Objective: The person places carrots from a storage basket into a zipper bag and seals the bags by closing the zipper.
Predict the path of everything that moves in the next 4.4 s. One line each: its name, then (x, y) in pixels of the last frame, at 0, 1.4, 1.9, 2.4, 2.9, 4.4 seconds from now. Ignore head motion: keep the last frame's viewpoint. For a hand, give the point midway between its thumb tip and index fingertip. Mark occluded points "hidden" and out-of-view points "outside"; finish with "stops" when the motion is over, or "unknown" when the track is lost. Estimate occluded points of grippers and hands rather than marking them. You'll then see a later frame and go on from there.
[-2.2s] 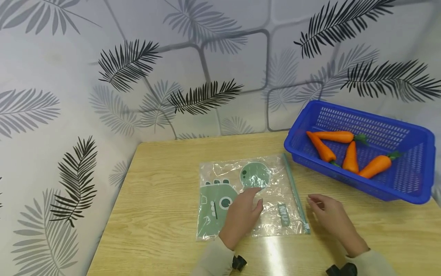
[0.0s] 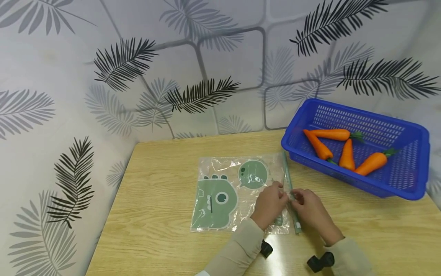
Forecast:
clear zipper bag with green dinosaur print: (244, 194) (233, 196) (234, 195) (233, 194) (233, 195) (236, 189)
left hand: (280, 186) (269, 193) (268, 191) (267, 191) (264, 190) (237, 173)
right hand: (287, 191) (279, 188) (278, 188) (277, 188) (278, 187) (285, 176)

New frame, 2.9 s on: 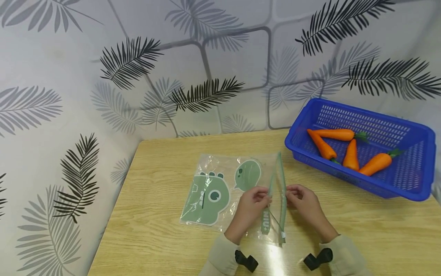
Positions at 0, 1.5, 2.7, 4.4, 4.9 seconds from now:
left hand: (267, 190) (241, 173) stops
right hand: (281, 186) (289, 176) (326, 161) (342, 159) unknown

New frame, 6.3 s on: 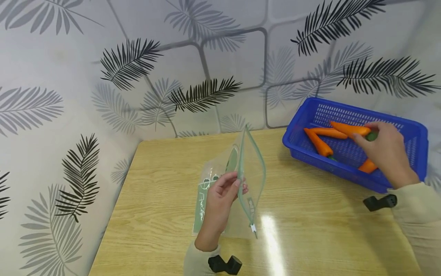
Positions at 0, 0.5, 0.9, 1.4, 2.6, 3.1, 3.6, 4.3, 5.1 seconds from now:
orange carrot with green top: (354, 131) (339, 122) (325, 126) (302, 140) (276, 147) (266, 149) (261, 151) (258, 152) (247, 184)
right hand: (348, 132) (341, 122) (329, 124) (308, 137) (278, 147) (269, 148) (263, 150) (259, 153) (258, 154)

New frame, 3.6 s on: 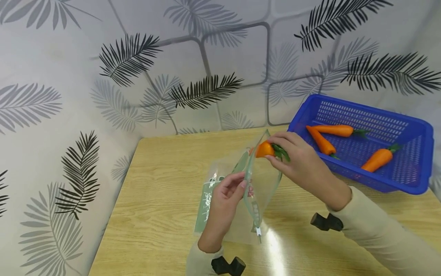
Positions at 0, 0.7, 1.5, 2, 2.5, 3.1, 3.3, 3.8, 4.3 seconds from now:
orange carrot with green top: (263, 150) (260, 151) (249, 185) (241, 207) (240, 207) (241, 210) stops
right hand: (265, 149) (261, 152) (260, 152) (267, 149) (275, 144) (292, 139) (297, 138) (310, 140) (318, 144)

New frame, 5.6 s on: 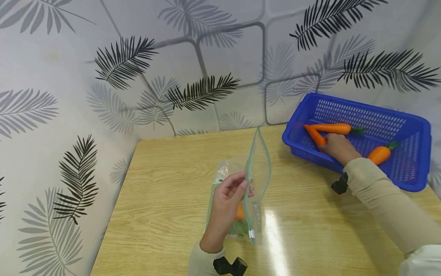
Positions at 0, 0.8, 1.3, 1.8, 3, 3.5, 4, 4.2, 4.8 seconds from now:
orange carrot with green top: (318, 139) (325, 134) (325, 125) (317, 123) (309, 126) (308, 136) (303, 137) (301, 141) (297, 147)
right hand: (314, 146) (320, 138) (321, 127) (316, 125) (314, 127) (310, 134) (304, 136) (301, 137) (294, 143)

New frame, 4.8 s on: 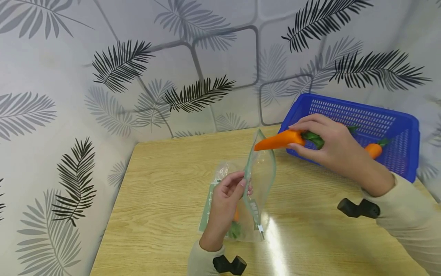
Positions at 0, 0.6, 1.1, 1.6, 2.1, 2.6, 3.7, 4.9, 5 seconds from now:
orange carrot with green top: (285, 140) (276, 143) (274, 144) (269, 152) (266, 149) (261, 150) (242, 203) stops
right hand: (286, 140) (277, 143) (275, 144) (269, 149) (266, 148) (261, 148) (255, 144) (280, 139) (284, 139)

